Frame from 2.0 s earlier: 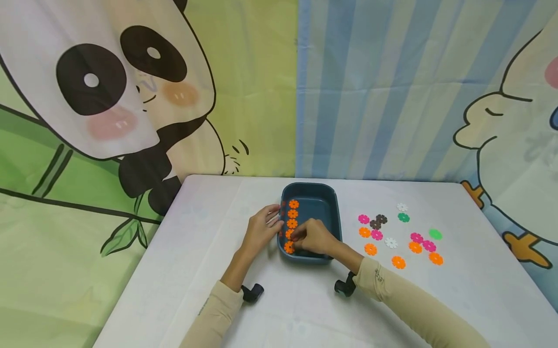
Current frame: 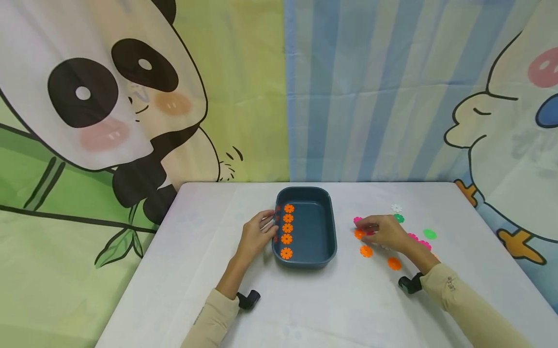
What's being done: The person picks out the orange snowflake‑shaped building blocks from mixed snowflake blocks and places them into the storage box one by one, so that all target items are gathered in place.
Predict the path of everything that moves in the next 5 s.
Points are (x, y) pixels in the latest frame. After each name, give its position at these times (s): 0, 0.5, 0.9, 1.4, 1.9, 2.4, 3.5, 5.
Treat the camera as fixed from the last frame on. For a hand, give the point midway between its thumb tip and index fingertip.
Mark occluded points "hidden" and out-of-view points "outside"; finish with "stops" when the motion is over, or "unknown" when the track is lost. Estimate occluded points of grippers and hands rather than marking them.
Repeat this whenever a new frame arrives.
orange snowflake block: (359, 234) (360, 234) (360, 233) (358, 234) (357, 233) (357, 233) (359, 235) (303, 205)
right hand: (358, 234) (357, 233) (358, 234) (357, 237) (355, 236) (353, 235) (356, 238) (300, 206)

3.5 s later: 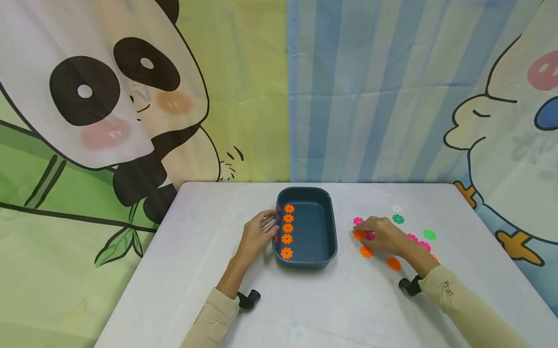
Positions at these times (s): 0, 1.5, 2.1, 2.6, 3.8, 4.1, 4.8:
orange snowflake block: (359, 235) (304, 205) (302, 205) stops
right hand: (356, 238) (301, 206) (298, 205) (297, 206) (295, 207) (297, 202) (351, 221)

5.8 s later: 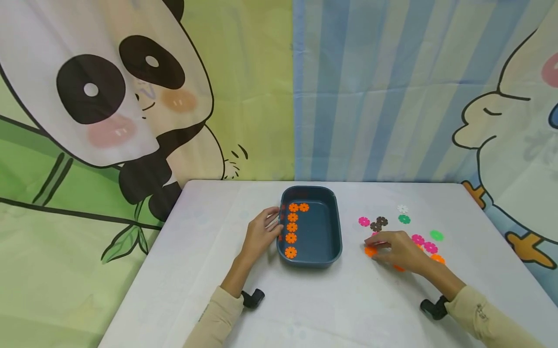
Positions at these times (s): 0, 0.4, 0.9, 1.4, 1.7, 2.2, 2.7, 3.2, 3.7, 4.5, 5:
orange snowflake block: (371, 250) (370, 250) (371, 251) (373, 252) (372, 251) (359, 230) (338, 216) (317, 211) (305, 210) (302, 216) (301, 216)
right hand: (367, 253) (367, 253) (367, 255) (369, 256) (369, 255) (358, 233) (336, 219) (314, 213) (303, 212) (299, 215) (297, 217)

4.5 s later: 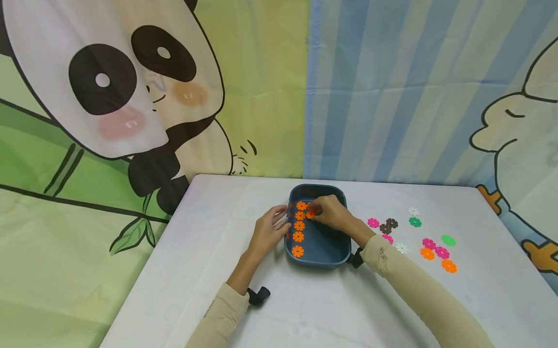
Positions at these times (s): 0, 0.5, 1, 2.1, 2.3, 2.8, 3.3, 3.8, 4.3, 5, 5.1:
right hand: (308, 214) (305, 216) (305, 216) (332, 207) (355, 210) (404, 236) (426, 253) (425, 255) (425, 255) (425, 259) (425, 260)

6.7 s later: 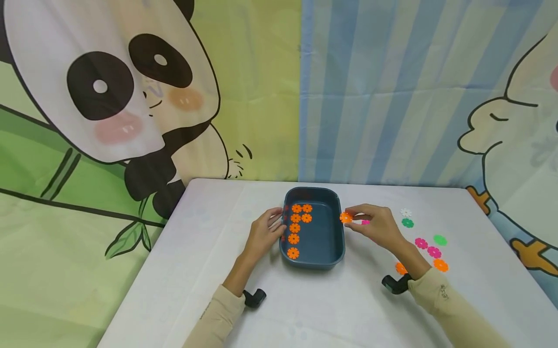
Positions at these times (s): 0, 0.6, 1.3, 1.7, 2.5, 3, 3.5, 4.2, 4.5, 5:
orange snowflake block: (346, 217) (316, 217) (306, 224) stops
right hand: (345, 219) (314, 218) (303, 224) (301, 227) (301, 228) (305, 224) (342, 220) (395, 250) (403, 262) (403, 267)

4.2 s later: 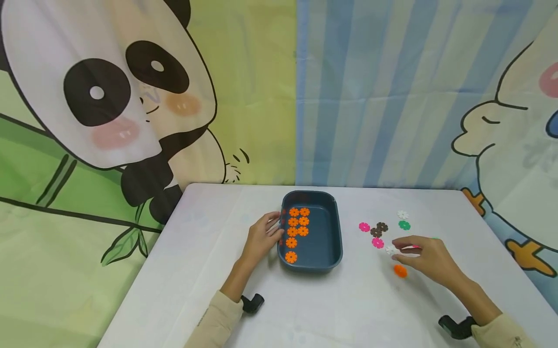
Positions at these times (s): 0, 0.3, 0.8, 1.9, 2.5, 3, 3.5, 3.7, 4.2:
orange snowflake block: (400, 271) (400, 271) (400, 270) (401, 268) (401, 269) (395, 257) (373, 241) (362, 235) (333, 228)
right hand: (392, 253) (400, 264) (401, 269) (400, 271) (399, 273) (396, 262) (373, 244) (363, 238) (332, 229)

